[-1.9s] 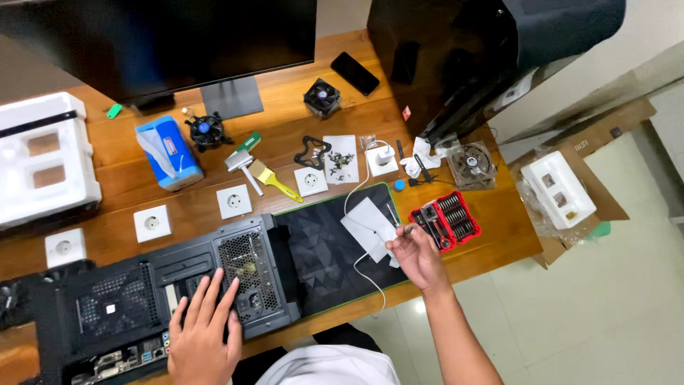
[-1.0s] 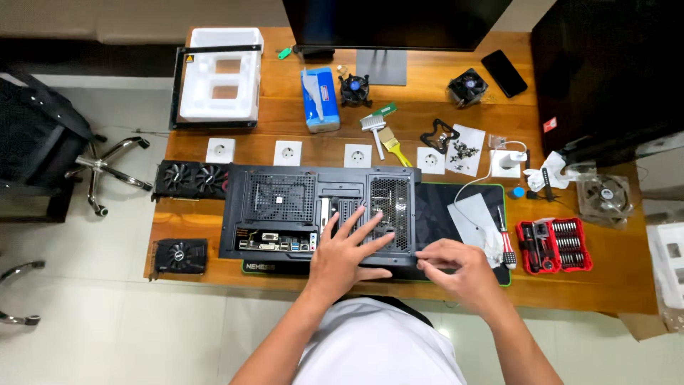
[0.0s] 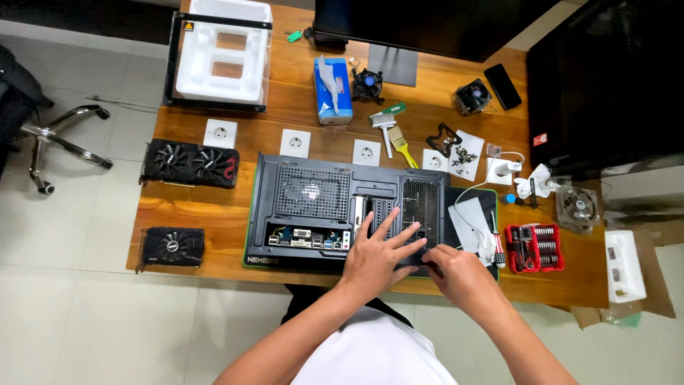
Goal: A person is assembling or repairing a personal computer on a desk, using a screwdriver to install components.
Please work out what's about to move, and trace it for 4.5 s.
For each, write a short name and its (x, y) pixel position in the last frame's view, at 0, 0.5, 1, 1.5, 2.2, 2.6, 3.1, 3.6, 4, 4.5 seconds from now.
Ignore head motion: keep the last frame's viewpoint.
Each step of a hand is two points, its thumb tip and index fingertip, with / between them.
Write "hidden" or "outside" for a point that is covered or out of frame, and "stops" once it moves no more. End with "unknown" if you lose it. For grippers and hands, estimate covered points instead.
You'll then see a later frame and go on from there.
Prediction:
right hand: (432, 269)/(428, 264) (428, 264)/(431, 261) (426, 263)/(433, 261) (424, 257)/(436, 266) (422, 260)/(438, 274) (424, 264)/(436, 269) (426, 263)/(435, 264) (421, 264)/(445, 271) (423, 258)/(437, 270) (419, 264)/(445, 268)

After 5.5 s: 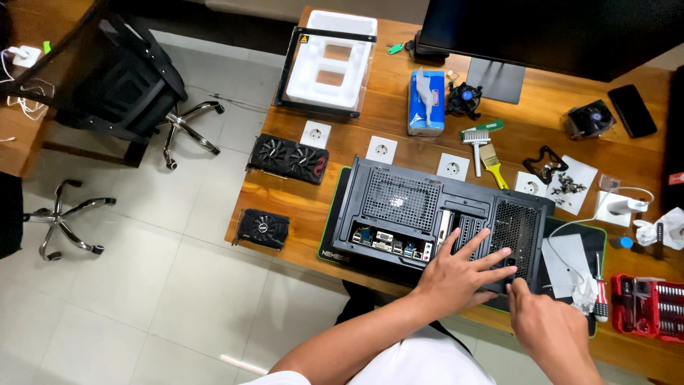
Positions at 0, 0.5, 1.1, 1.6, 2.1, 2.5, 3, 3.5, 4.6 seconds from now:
small case screw: hidden hidden hidden hidden hidden hidden hidden (657, 287) (460, 278)
left hand: (495, 295)/(513, 269) (495, 294)/(513, 268) (497, 294)/(517, 270) (512, 297)/(530, 272) (518, 272)/(522, 266) (582, 310)/(587, 308) (556, 299)/(558, 300) (560, 298)/(558, 299) (456, 280)/(460, 281)
right hand: (512, 291)/(522, 301) (511, 293)/(520, 299) (511, 293)/(516, 302) (513, 292)/(524, 314) (612, 296)/(610, 297) (642, 300)/(638, 300) (647, 289)/(643, 285) (661, 289)/(657, 289) (470, 280)/(462, 277)

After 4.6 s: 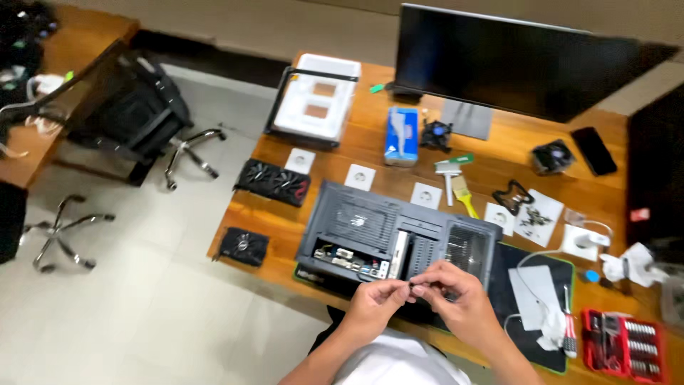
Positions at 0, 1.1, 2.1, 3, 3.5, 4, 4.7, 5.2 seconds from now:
small case screw: (411, 286) (324, 251) (324, 250) (323, 249) (321, 250) (321, 250) hidden hidden
left hand: (408, 288)/(415, 291) (313, 249)/(311, 237) (313, 250)/(314, 245) stops
right hand: (418, 287)/(411, 283) (332, 253)/(333, 252) (329, 258)/(330, 255) (332, 255)/(330, 254) (327, 257)/(328, 255) (327, 256)/(329, 254) (329, 262)/(331, 251) (328, 258)/(343, 255)

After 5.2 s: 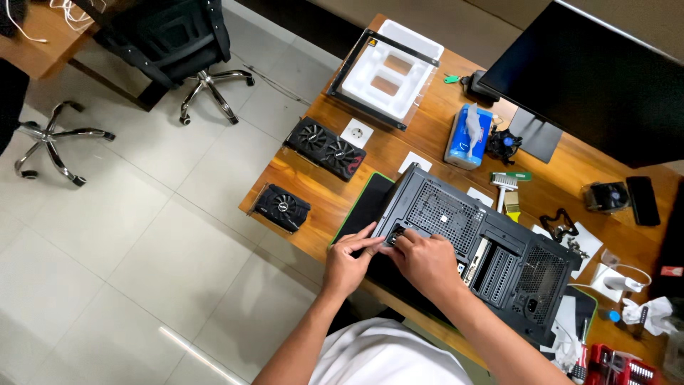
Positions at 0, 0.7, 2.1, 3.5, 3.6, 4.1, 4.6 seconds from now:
screwdriver with red, white and black flag-pattern handle: (582, 353) (582, 353) (582, 353) (582, 353) (582, 353) (576, 348) (643, 362)
left hand: (382, 243)/(385, 236) (383, 245)/(385, 236) (369, 245)/(381, 237) (543, 327)/(548, 314) (543, 322)/(547, 311) (554, 339)/(555, 328) (539, 342)/(547, 332)
right hand: (387, 253)/(402, 252) (393, 253)/(399, 252) (383, 253)/(386, 256) (606, 358)/(609, 360) (601, 368)/(604, 364) (570, 358)/(571, 362) (664, 384)/(649, 367)

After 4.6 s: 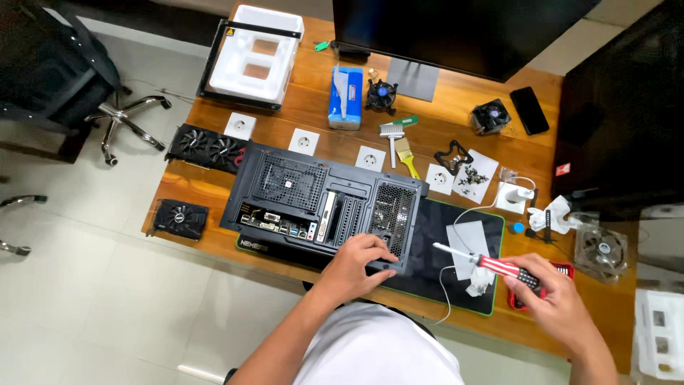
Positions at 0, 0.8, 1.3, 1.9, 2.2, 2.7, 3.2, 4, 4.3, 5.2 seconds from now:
screwdriver with red, white and black flag-pattern handle: (489, 263) (436, 274) (415, 268) (397, 266) (401, 269) (396, 271) (406, 267) (397, 268) stops
right hand: (508, 279)/(499, 266) (450, 290)/(452, 269) (433, 279)/(427, 263) (400, 279)/(409, 269) (398, 280)/(429, 278) (417, 294)/(403, 284) (401, 268)/(429, 272) (410, 281)/(416, 289) (402, 279)/(411, 275) (415, 286)/(402, 281)

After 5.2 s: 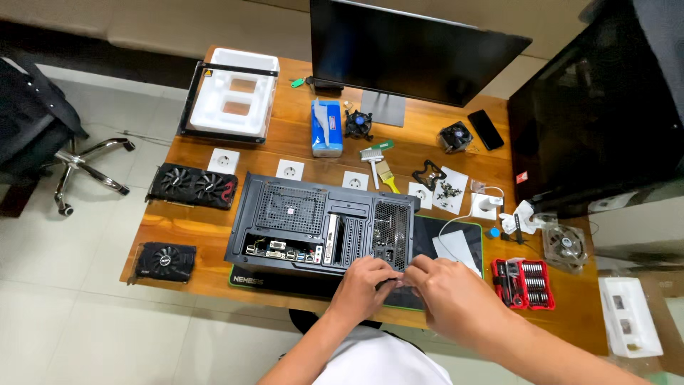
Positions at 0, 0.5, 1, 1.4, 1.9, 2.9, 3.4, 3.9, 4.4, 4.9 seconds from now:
right hand: (425, 293)/(412, 290) (410, 295)/(411, 284) (401, 281)/(418, 282) (421, 293)/(417, 286) (434, 300)/(416, 289) (401, 298)/(411, 285) (400, 293)/(416, 274) (403, 287)/(428, 281) (405, 291)/(415, 278) (400, 292)/(421, 284)

